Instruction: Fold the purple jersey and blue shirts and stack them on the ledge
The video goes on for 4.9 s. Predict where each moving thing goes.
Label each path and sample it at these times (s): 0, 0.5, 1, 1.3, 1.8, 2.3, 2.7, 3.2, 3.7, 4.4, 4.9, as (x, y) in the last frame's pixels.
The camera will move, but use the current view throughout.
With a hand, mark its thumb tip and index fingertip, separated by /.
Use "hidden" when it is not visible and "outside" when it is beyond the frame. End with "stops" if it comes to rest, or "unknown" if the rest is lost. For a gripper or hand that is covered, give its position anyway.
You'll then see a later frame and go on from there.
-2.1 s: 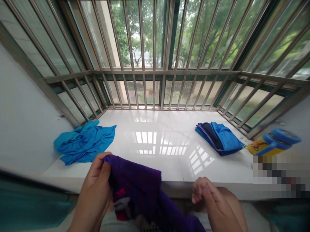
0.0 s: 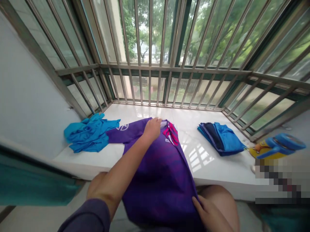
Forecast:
purple jersey: (157, 174) (156, 159) (160, 159) (161, 159) (161, 158) (161, 159) (162, 160) (162, 161) (162, 160) (161, 161) (165, 160)
left hand: (159, 125)/(162, 120) (149, 155)/(147, 145) (149, 154)/(147, 145) (148, 155)/(147, 145) (140, 143)/(139, 138) (122, 139)/(118, 142) (147, 146)/(146, 139) (133, 157)/(137, 152) (126, 157)/(131, 158) (128, 158)/(132, 154) (130, 159)/(134, 156)
right hand: (191, 196)/(188, 202) (176, 160)/(177, 155) (215, 161)/(215, 160) (185, 158)/(185, 150) (176, 149)/(179, 142) (176, 148)/(180, 141) (177, 148)/(179, 141) (177, 148)/(179, 141) (177, 148)/(179, 141) (165, 152)/(165, 147) (141, 169)/(141, 168)

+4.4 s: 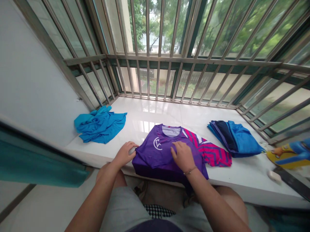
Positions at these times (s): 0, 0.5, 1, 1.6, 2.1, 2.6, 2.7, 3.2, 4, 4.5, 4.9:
purple jersey: (167, 157) (171, 156) (168, 155) (163, 152) (168, 150) (170, 150) (170, 150) (169, 148) (167, 147) (163, 148) (164, 150)
left hand: (134, 152)/(139, 147) (136, 153)/(140, 150) (137, 148)/(140, 148) (134, 133)/(136, 132) (162, 126)/(164, 126) (181, 132)/(182, 128) (180, 132)/(182, 128) (178, 130)/(179, 126) (163, 141)/(163, 135) (158, 139)/(159, 133) (158, 139)/(159, 133)
right hand: (171, 148)/(172, 143) (147, 163)/(147, 162) (162, 149)/(163, 140) (161, 134)/(161, 129) (202, 138)/(206, 138) (220, 136)/(221, 137) (222, 131)/(223, 132) (213, 122)/(215, 124) (215, 167)/(215, 166) (186, 181)/(188, 186) (193, 188)/(189, 196)

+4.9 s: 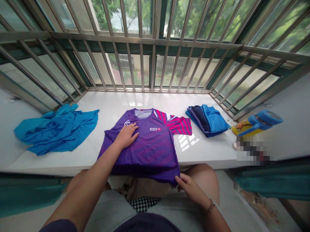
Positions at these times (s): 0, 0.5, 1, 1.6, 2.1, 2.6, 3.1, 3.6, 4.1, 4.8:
left hand: (137, 134)/(138, 127) (138, 134)/(138, 128) (153, 120)/(153, 115) (150, 118)/(152, 114) (148, 115)/(148, 110) (152, 113)/(152, 108) (157, 115)/(158, 113) (123, 132)/(130, 124) (108, 135)/(111, 130) (106, 137)/(110, 136)
right hand: (173, 175)/(171, 182) (183, 163)/(181, 167) (183, 125)/(191, 125) (166, 136)/(162, 135) (172, 141)/(170, 142) (170, 133)/(172, 135) (172, 133)/(171, 131) (161, 136)/(158, 130) (126, 138)/(126, 139) (133, 138)/(137, 136)

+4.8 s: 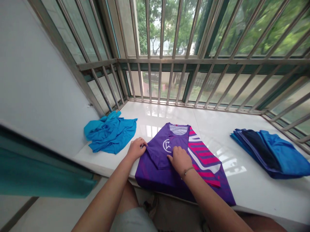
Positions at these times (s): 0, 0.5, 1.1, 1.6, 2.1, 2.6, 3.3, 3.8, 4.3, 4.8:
purple jersey: (178, 161) (177, 162) (180, 163) (178, 162) (178, 164) (175, 161) (176, 160) (174, 161) (182, 163) (179, 168)
left hand: (143, 147)/(147, 147) (143, 148)/(145, 150) (144, 150)/(149, 147) (142, 145)/(145, 149) (147, 144)/(143, 148) (149, 146)/(152, 141) (166, 126)/(164, 125) (167, 123)/(165, 124) (166, 141)/(166, 141) (167, 156)/(168, 153)
right hand: (169, 155)/(173, 153) (176, 152)/(176, 153) (158, 161)/(157, 160) (154, 176)/(151, 177) (147, 182)/(143, 177) (173, 160)/(171, 150) (198, 156)/(195, 153) (186, 126)/(187, 127) (201, 150)/(197, 150) (195, 166)/(191, 161)

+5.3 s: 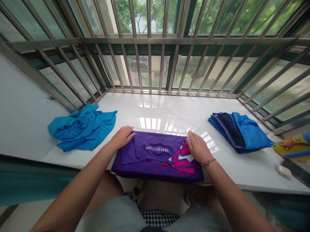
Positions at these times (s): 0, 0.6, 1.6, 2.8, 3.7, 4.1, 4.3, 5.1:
purple jersey: (158, 155) (162, 146) (164, 153) (166, 154) stops
left hand: (135, 135)/(135, 130) (142, 116)/(141, 115) (148, 148)/(149, 143) (161, 155)/(165, 145) (149, 140)/(149, 135) (144, 146)/(143, 148) (144, 151)/(142, 151) (142, 127)/(140, 127)
right hand: (185, 140)/(185, 133) (189, 120)/(189, 121) (174, 154)/(171, 147) (171, 144)/(170, 134) (193, 142)/(192, 137) (196, 153)/(194, 153) (195, 154)/(193, 154) (193, 129)/(192, 129)

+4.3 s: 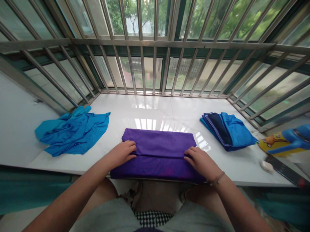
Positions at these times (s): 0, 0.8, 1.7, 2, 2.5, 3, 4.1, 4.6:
purple jersey: (159, 154) (160, 153) (164, 156) (165, 157) (164, 156) (165, 154) (159, 157) (157, 155)
left hand: (136, 152)/(135, 152) (135, 129)/(134, 129) (126, 164)/(129, 164) (125, 165)/(128, 166) (154, 154)/(156, 144) (119, 146)/(124, 143) (125, 151)/(128, 148) (130, 155)/(138, 150)
right hand: (186, 154)/(185, 154) (185, 129)/(185, 129) (202, 167)/(197, 164) (204, 171)/(200, 170) (164, 153)/(166, 141) (202, 157)/(206, 161) (143, 150)/(141, 151) (133, 158)/(131, 156)

